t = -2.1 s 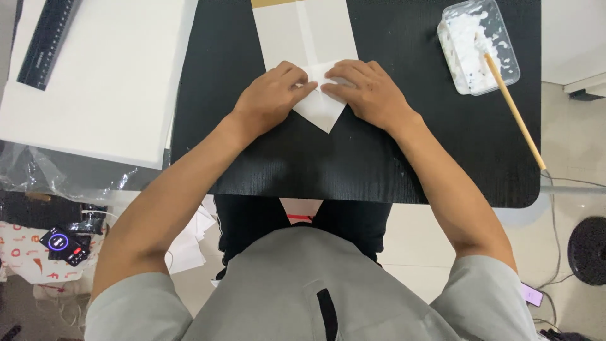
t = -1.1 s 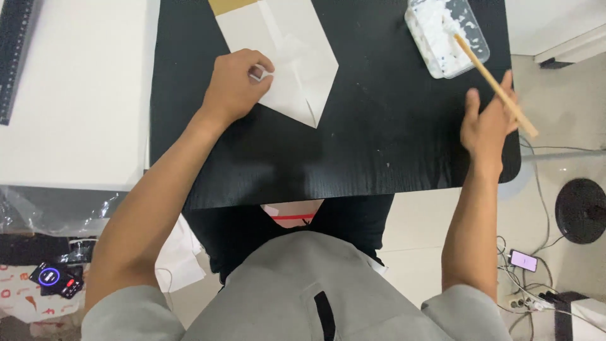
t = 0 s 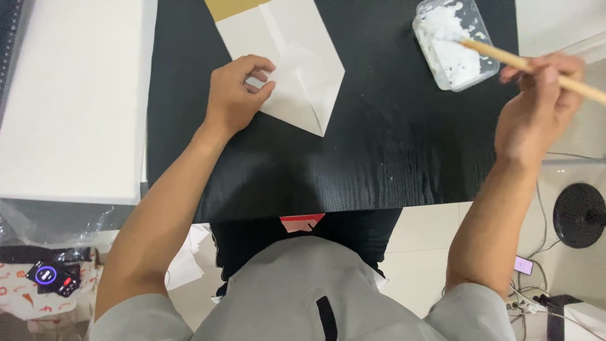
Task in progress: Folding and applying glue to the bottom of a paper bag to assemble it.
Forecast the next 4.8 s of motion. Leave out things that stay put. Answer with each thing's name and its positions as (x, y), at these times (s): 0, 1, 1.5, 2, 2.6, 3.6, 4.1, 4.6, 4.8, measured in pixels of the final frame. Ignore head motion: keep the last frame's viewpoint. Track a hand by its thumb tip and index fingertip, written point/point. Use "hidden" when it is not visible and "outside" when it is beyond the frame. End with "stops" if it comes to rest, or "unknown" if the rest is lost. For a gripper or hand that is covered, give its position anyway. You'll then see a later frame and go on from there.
wooden glue brush: (530, 67) (371, 122) (364, 126) (416, 117) (540, 53) (418, 125) (361, 130) (360, 129) (352, 137)
right hand: (547, 69)/(538, 72) (350, 110)/(345, 100) (340, 113)/(336, 104) (395, 96)/(382, 105) (537, 51)/(535, 50) (399, 107)/(403, 108) (342, 116)/(347, 114) (339, 113)/(344, 114) (328, 123)/(331, 126)

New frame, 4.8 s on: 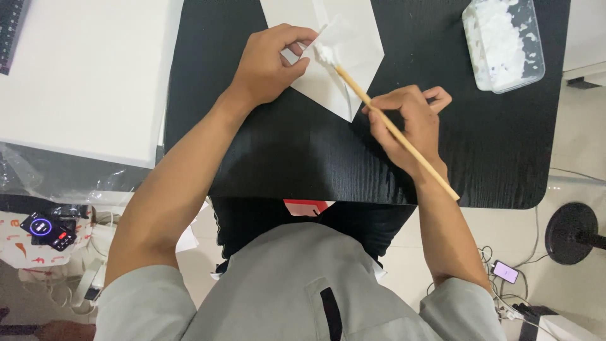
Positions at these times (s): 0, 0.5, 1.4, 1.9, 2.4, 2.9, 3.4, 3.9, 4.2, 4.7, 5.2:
wooden glue brush: (392, 126) (396, 125) (497, 18) (483, 12) outside outside outside outside outside (602, 43) (581, 95)
left hand: (306, 56)/(317, 38) (305, 57)/(319, 40) (292, 63)/(310, 46) stops
right hand: (370, 108)/(371, 112) (374, 107)/(373, 109) (459, 20)/(460, 20) (448, 15)/(446, 15) outside/(446, 2) outside/(428, 14) outside/(436, 5) outside outside/(436, 6) (602, 30)/(592, 36) (558, 72)/(566, 62)

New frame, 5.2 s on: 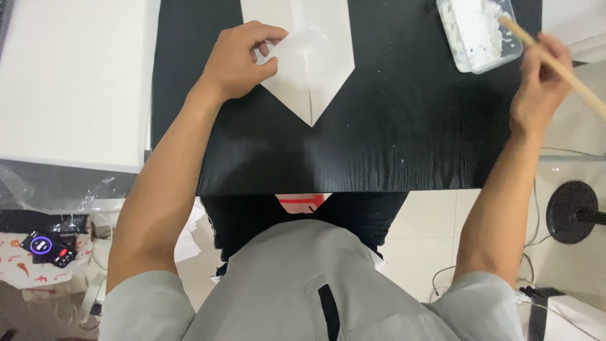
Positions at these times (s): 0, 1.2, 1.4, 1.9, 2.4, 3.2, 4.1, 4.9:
white paper bag: (301, 40) (296, 33) (297, 34) (299, 34) (299, 35) (299, 37) (301, 45) (307, 107)
wooden glue brush: (557, 67) (508, 84) stops
left hand: (273, 58)/(287, 41) (278, 62)/(284, 41) (280, 62)/(288, 45) (288, 71)/(295, 70) (285, 72)/(294, 77) (283, 80)/(299, 84) (281, 116)/(288, 109) (296, 200)/(293, 166)
right hand: (534, 47)/(540, 37) (316, 76)/(317, 27) (319, 63)/(317, 33) (319, 68)/(313, 65) (335, 82)/(309, 79) (340, 79)/(318, 71) (344, 124)/(324, 114) (325, 197)/(327, 165)

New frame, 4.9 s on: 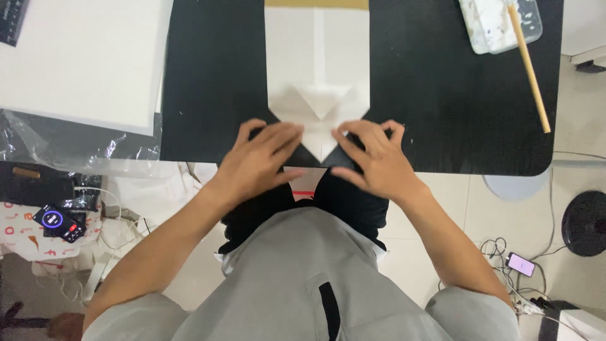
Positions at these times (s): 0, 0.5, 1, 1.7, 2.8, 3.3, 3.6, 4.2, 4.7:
white paper bag: (318, 76) (316, 108) (314, 88) (319, 24) (321, 23) (322, 25) (325, 27) (323, 23) (325, 21)
wooden glue brush: (527, 64) (527, 64) (527, 64) (578, 32) outside (547, 52) (512, 72) hidden hidden
brown cardboard template: (317, 4) (313, 37) (308, 24) outside outside hidden hidden hidden hidden
left hand: (303, 172)/(302, 137) (303, 176)/(300, 169) (301, 141)/(321, 129) (306, 94)/(307, 77) (312, 98)/(314, 93) (309, 95)/(317, 88) (305, 94)/(318, 88) (304, 97)/(312, 96) (301, 97)/(313, 96)
right hand: (331, 170)/(335, 137) (338, 167)/(341, 165) (348, 147)/(336, 141) (551, 30)/(588, 12) outside (547, 40)/(546, 47) (505, 62)/(501, 63) (597, 16)/(582, 27) (599, 21)/(586, 39)

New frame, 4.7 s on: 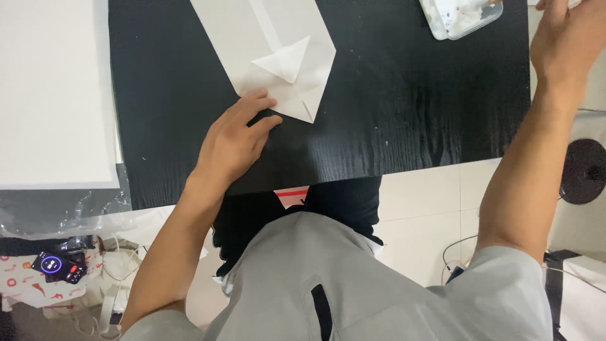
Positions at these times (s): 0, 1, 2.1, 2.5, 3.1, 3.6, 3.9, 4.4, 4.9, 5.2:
wooden glue brush: hidden (529, 34) (446, 105) (446, 106) (405, 116) (394, 122) (407, 127) (400, 129) (417, 132) (435, 132)
left hand: (264, 122)/(276, 120) (265, 121)/(273, 118) (268, 121)/(275, 114) (268, 120)/(276, 113) (267, 120)/(271, 108) stops
right hand: outside/(547, 12) (552, 23)/(537, 37) (406, 97)/(400, 97) (408, 96)/(401, 95) (369, 110)/(360, 107) (355, 113)/(346, 111) (363, 119)/(359, 116) (355, 122)/(349, 118) (370, 122)/(369, 124) (389, 123)/(388, 127)

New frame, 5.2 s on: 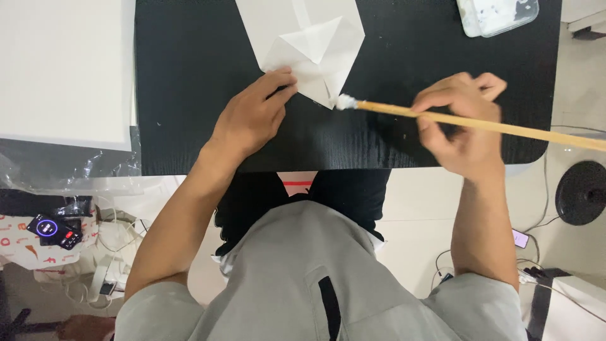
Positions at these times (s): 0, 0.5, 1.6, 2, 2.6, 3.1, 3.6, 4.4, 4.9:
white paper bag: (304, 29) (301, 35) (301, 98) (301, 96) (299, 95) (299, 103) (307, 133) (291, 113) (264, 172)
wooden glue brush: (469, 122) (532, 80) (509, 70) stops
brown cardboard template: hidden hidden (318, 38) (324, 36) (295, 32) (292, 34) (285, 56) (207, 41) (108, 164)
left hand: (275, 98)/(294, 87) (291, 111)/(295, 93) (294, 147)/(301, 143) (291, 144)/(305, 136) (295, 141)/(300, 115) (301, 172)/(297, 153) (304, 193)/(309, 189) (205, 70)/(166, 30) (46, 197)/(65, 151)
right hand: (417, 111)/(414, 116) (518, 64)/(520, 64) unknown

